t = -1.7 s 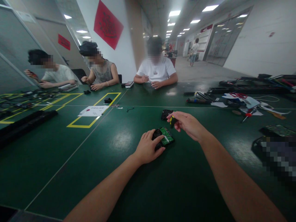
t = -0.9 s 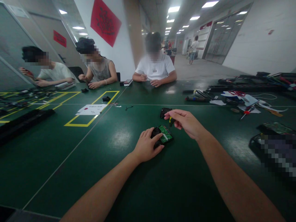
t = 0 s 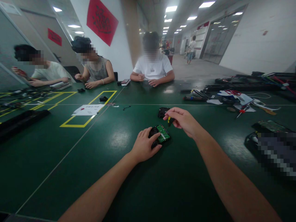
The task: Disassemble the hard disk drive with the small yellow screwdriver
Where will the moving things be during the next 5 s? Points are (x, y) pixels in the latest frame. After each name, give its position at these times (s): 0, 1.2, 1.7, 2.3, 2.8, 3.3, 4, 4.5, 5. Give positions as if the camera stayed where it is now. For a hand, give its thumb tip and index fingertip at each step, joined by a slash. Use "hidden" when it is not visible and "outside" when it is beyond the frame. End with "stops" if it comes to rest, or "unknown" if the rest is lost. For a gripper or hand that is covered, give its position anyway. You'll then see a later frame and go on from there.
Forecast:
small yellow and black screwdriver: (170, 120) (167, 119) (171, 119) (170, 120) (171, 120) (172, 118) (170, 115) (172, 114) (174, 114)
right hand: (166, 112)/(166, 116) (166, 113)/(167, 113) (169, 113)/(170, 113) (169, 113)/(168, 115) (168, 112)/(167, 115) (171, 111)/(169, 111) (172, 114)/(171, 110) stops

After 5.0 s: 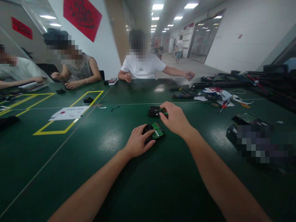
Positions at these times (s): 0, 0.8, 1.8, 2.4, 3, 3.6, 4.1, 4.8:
right hand: (162, 113)/(159, 110) (163, 111)/(162, 108) (163, 111)/(162, 109) (164, 110)/(163, 107) (163, 110)/(163, 105) (161, 112)/(166, 110) (163, 112)/(162, 109) (160, 111)/(166, 112)

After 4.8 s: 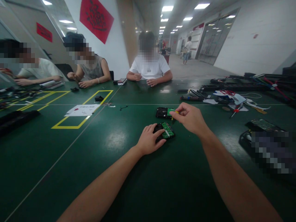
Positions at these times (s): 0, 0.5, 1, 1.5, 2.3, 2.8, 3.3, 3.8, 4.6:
right hand: (170, 112)/(176, 114) (172, 108)/(170, 113) (173, 109)/(178, 114) (171, 108)/(169, 116) (171, 108)/(173, 112) (170, 108)/(169, 115) (173, 106)/(170, 114) (174, 108)/(171, 112) (172, 109)/(170, 113)

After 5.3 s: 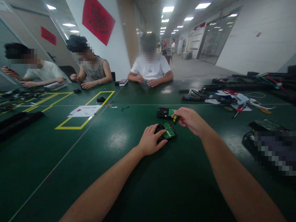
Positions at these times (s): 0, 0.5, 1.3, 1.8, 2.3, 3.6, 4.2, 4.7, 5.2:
right hand: (173, 111)/(175, 116) (173, 108)/(172, 114) (173, 111)/(169, 115) (174, 108)/(170, 111) (172, 110)/(171, 115) (175, 113)/(172, 106) (178, 115)/(179, 110) (174, 116)/(173, 109) (176, 115)/(173, 107)

